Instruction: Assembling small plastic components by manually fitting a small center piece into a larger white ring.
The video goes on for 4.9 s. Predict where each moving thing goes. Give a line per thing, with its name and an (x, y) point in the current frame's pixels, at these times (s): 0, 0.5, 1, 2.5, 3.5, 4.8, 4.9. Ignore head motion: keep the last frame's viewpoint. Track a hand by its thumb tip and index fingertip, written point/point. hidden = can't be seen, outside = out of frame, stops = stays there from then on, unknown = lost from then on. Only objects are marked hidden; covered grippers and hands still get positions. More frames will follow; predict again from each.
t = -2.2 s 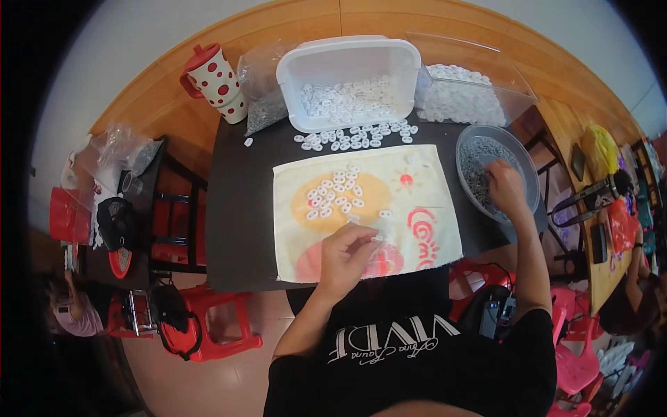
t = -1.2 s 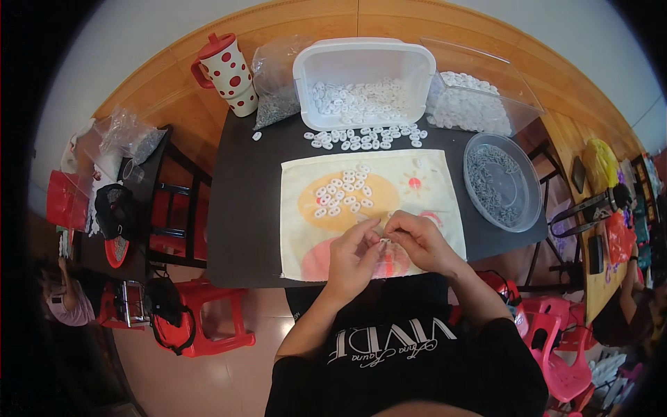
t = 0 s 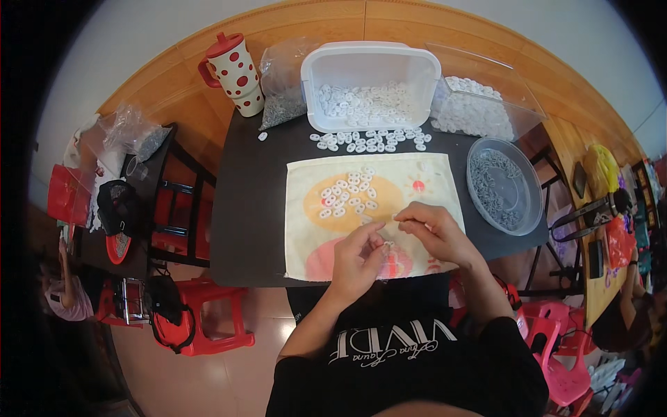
white oval plastic piece: hidden hidden hidden (384, 229) (385, 236) (382, 244) (382, 244)
left hand: (384, 250)/(383, 224) (381, 246)/(380, 221) (378, 246)/(377, 221) (381, 247)/(380, 222) (379, 246)/(385, 228) (371, 253)/(380, 242) (374, 250)/(382, 238)
right hand: (407, 226)/(402, 220) (404, 223)/(400, 216) (421, 230)/(409, 222) (393, 234)/(392, 230) (393, 239)/(391, 235) (395, 250)/(390, 250) (396, 248)/(392, 248)

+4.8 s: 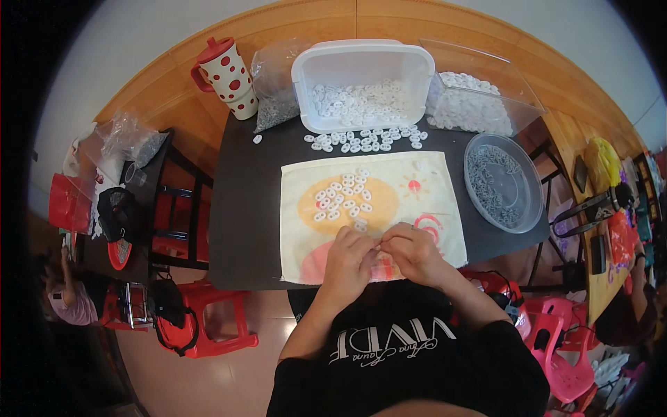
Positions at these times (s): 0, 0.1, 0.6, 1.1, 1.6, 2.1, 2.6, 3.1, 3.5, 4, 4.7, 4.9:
white oval plastic piece: (377, 248) (378, 247) (382, 243) (381, 246) (381, 246) (383, 244) (389, 245) (396, 249) (415, 233) (417, 229) (407, 224) (407, 225)
white oval plastic piece: (380, 244) (379, 245) (383, 239) (382, 242) (381, 244) (385, 260) (388, 275) (392, 291) (392, 291) hidden hidden hidden
white oval plastic piece: (361, 221) (361, 221) (361, 221) (361, 221) (361, 221) (361, 221) (361, 221) (372, 221) (381, 221) (392, 221) (393, 229) (393, 230)
left hand: (369, 253)/(378, 243) (371, 251)/(379, 239) (377, 253)/(380, 232) (375, 250)/(384, 237) (376, 251)/(383, 236) (371, 252)/(381, 237) (386, 251)/(389, 236) (392, 246)/(393, 247) (398, 234)/(400, 225) (385, 225)/(390, 218) (389, 234)/(392, 219) (389, 236)/(391, 220)
right hand: (393, 250)/(388, 250) (394, 248)/(389, 248) (392, 242)/(393, 241) (396, 246)/(393, 245) (395, 246)/(390, 245) (404, 232)/(404, 230) (396, 245)/(394, 247) (401, 247)/(404, 250) (422, 230)/(419, 232) (421, 229)/(419, 226) (413, 228)/(411, 222) (413, 228)/(411, 222)

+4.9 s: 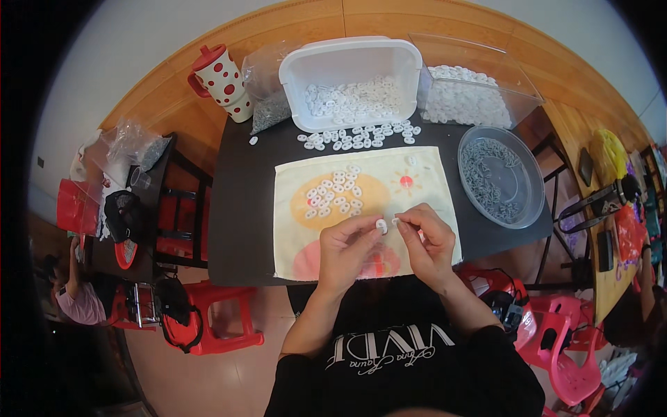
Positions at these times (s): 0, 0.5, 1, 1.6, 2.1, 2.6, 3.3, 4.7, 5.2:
white oval plastic piece: (395, 221) (389, 223) (388, 226) (382, 227) (378, 228) (375, 231) hidden hidden hidden
left hand: (378, 232)/(380, 217) (382, 235)/(383, 219) (382, 239)/(383, 220) (379, 240)/(379, 220) (377, 240)/(377, 217) (374, 240)/(373, 220) (367, 238)/(373, 225) (359, 240)/(363, 233) (357, 241)/(363, 236)
right hand: (402, 224)/(399, 218) (397, 226)/(391, 217) (397, 229)/(389, 219) (394, 230)/(386, 220) (393, 235)/(380, 221) (392, 235)/(378, 224) (392, 234)/(377, 224) (381, 245)/(374, 240) (387, 241)/(375, 236)

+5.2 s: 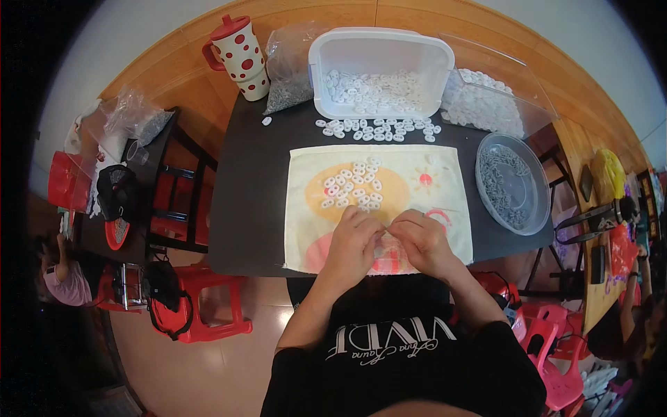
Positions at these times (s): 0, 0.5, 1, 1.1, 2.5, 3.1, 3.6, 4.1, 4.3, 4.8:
white oval plastic piece: hidden hidden hidden hidden (386, 229) (391, 225) (395, 237) (394, 250) (393, 249) (387, 253)
white oval plastic piece: hidden hidden hidden hidden (385, 229) (390, 225) (394, 237) (392, 250) (393, 249) (387, 253)
left hand: (373, 235)/(380, 230) (373, 244)/(379, 239) (380, 249)/(382, 239) (379, 250)/(381, 240) (377, 232)/(378, 226) (381, 230)/(384, 221) (390, 245)/(393, 235) (388, 256)/(388, 249) (390, 256)/(388, 249) (386, 257)/(384, 251)
right hand: (402, 237)/(392, 231) (399, 250)/(393, 241) (396, 255)/(395, 245) (396, 257)/(395, 247) (391, 240)/(389, 230) (397, 229)/(392, 224) (400, 235)/(393, 235) (398, 247)/(390, 243) stops

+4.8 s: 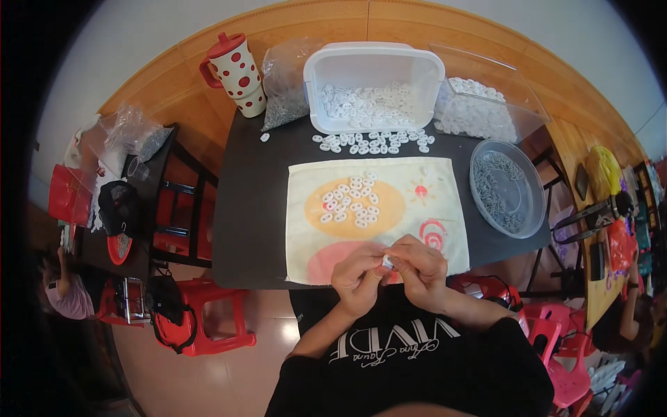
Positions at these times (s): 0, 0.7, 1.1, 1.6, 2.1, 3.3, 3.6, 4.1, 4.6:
white oval plastic piece: (387, 262) (389, 252) (497, 76) hidden hidden hidden hidden hidden hidden
white oval plastic piece: (387, 262) (389, 252) (497, 76) hidden hidden hidden hidden hidden hidden
left hand: (386, 266)/(383, 260) (384, 258)/(384, 254) (394, 387)/(419, 377) outside outside (314, 273)/(323, 277) (340, 251)/(340, 243) (360, 255)/(359, 248) (364, 243)/(363, 227)
right hand: (394, 257)/(386, 250) (396, 252)/(387, 249) (502, 85)/(498, 78) (441, 151)/(436, 144) (428, 155)/(425, 150) (389, 120)/(391, 116) (380, 176)/(382, 173) (377, 133)/(381, 132) (384, 208)/(382, 207)

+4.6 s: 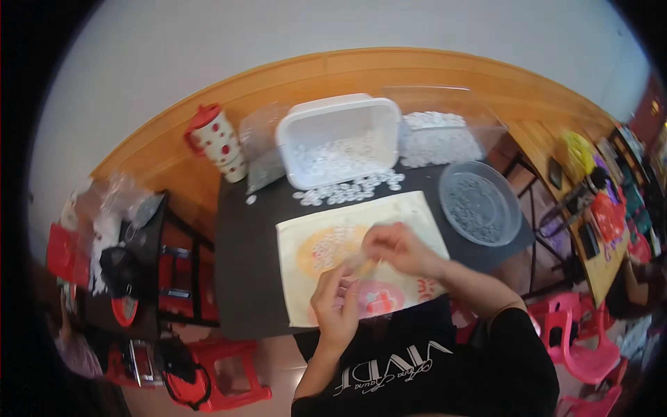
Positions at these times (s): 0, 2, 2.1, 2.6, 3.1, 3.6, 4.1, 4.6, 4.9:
white oval plastic piece: (356, 259) (372, 273) (372, 273) (369, 276) stops
small metal spring: hidden hidden hidden hidden (471, 204) (474, 197) (374, 263) (371, 269) hidden
left hand: (353, 283)/(350, 269) (370, 278)/(368, 266) (372, 278)/(369, 266) (368, 279)/(366, 268) (367, 279)/(364, 270) (363, 283)/(361, 273) (362, 280)/(360, 267) (364, 277)/(363, 268) (362, 280)/(363, 273)
right hand: (364, 249)/(363, 249) (468, 215)/(468, 211) (469, 208)/(468, 206) (469, 216)/(471, 213) (474, 207)/(474, 204) (474, 200)/(476, 200) (379, 266)/(377, 262) (376, 271)/(375, 268) (377, 276)/(372, 275)

